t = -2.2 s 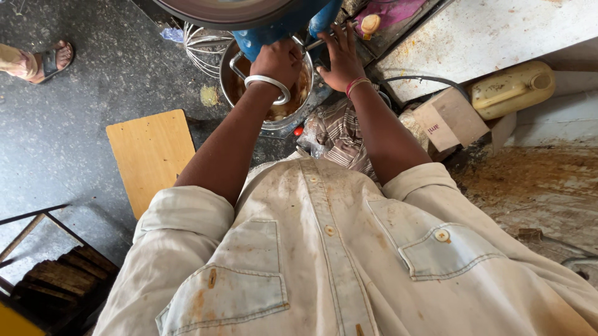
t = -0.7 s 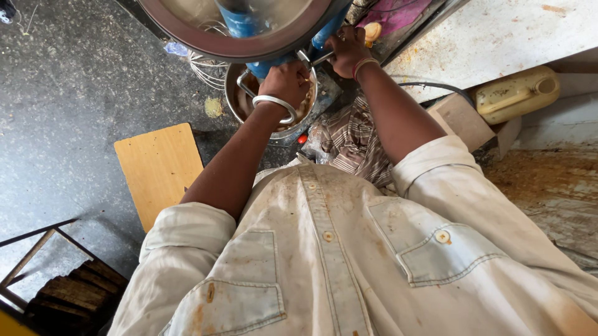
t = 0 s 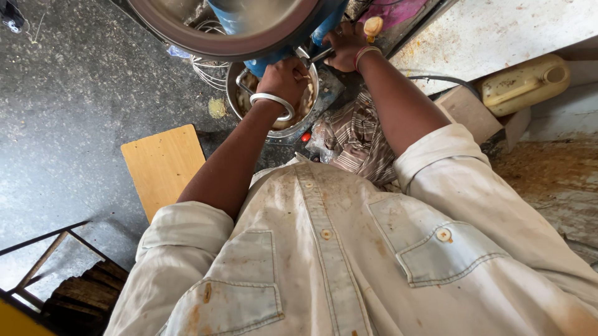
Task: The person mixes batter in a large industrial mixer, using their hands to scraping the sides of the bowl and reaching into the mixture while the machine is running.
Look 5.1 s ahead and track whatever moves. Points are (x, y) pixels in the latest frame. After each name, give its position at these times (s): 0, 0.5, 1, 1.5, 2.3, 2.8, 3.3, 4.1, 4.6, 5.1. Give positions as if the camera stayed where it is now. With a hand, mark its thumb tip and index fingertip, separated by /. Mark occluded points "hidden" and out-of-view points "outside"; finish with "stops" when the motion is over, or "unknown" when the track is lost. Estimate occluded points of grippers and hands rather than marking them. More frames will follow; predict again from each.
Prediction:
metal lever handle of the mixer: (308, 62) (310, 61) (308, 61) (308, 62) (297, 66) (294, 74) stops
left hand: (304, 79)/(302, 73) (304, 79)/(302, 73) (303, 79)/(300, 73) (302, 78)/(300, 72) (287, 87)/(283, 75) (280, 114)/(264, 110) (281, 114)/(268, 117) (271, 130)/(263, 136) (275, 124)/(272, 125) (273, 130)/(273, 138)
right hand: (328, 64)/(327, 41) (327, 65)/(327, 40) (327, 65)/(326, 40) (327, 66)/(326, 41) (333, 50)/(340, 45) (331, 55)/(330, 57) (313, 73)/(313, 67) (318, 45)/(322, 56) (326, 42)/(327, 51) (320, 73)/(329, 55)

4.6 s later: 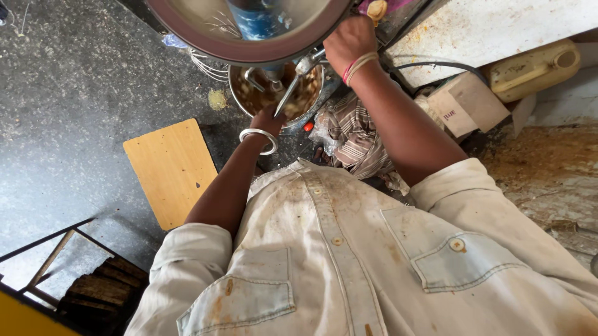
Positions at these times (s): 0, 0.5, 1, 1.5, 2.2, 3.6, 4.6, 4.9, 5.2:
metal lever handle of the mixer: (305, 65) (301, 66) (306, 67) (302, 71) (302, 69) (306, 66) (310, 66) (327, 58) (345, 47)
left hand: (283, 113)/(280, 115) (280, 120)/(280, 128) (289, 105)/(290, 106) (284, 111)/(283, 105) (287, 108)/(282, 107) (292, 112)/(281, 88) (319, 75)/(312, 77) (334, 64)/(328, 68) (346, 52)/(336, 58)
right hand: (336, 27)/(336, 36) (329, 58)/(337, 39) (330, 62)/(336, 32) (322, 30)/(328, 16) (324, 29)/(329, 12) (337, 11)/(341, 5) (350, 10)/(350, 15) (345, 24)/(345, 30) (338, 25)/(330, 25)

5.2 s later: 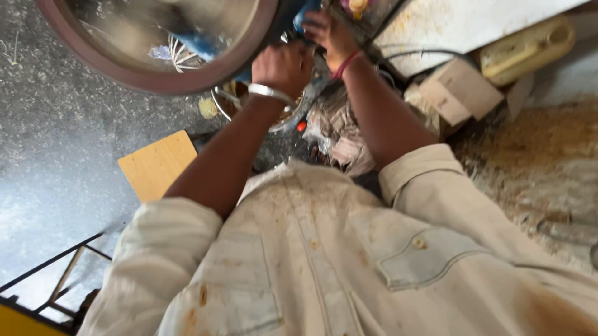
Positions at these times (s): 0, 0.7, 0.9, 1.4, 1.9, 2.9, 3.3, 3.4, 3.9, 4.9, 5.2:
metal lever handle of the mixer: (309, 46) (289, 79) (285, 86) (290, 95) (284, 101) (280, 107) (281, 96) (277, 93) (282, 77) stops
left hand: (311, 51)/(302, 58) (295, 99)/(293, 66) (263, 131)/(256, 106) (293, 111)/(293, 114) (284, 116)/(281, 122) (281, 115)/(280, 112) (279, 112)/(276, 113) (276, 111)/(273, 112) (274, 111)/(270, 114) stops
right hand: (308, 22)/(300, 23) (296, 34)/(305, 17) (294, 43)/(298, 43) (325, 33)/(327, 42) (322, 29)/(326, 32) unknown

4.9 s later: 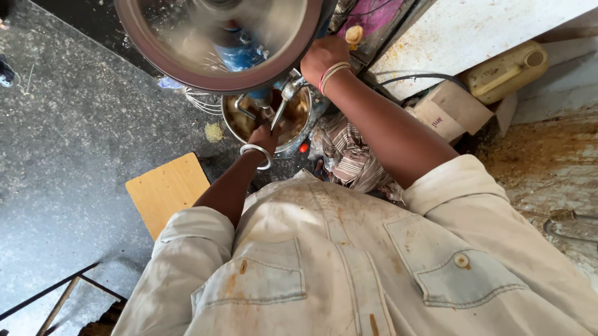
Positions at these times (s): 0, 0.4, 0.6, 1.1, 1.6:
right hand: (311, 60)/(314, 63) (299, 62)/(303, 61) (309, 64)/(311, 64) (323, 69)/(321, 59) (326, 71)/(326, 62)

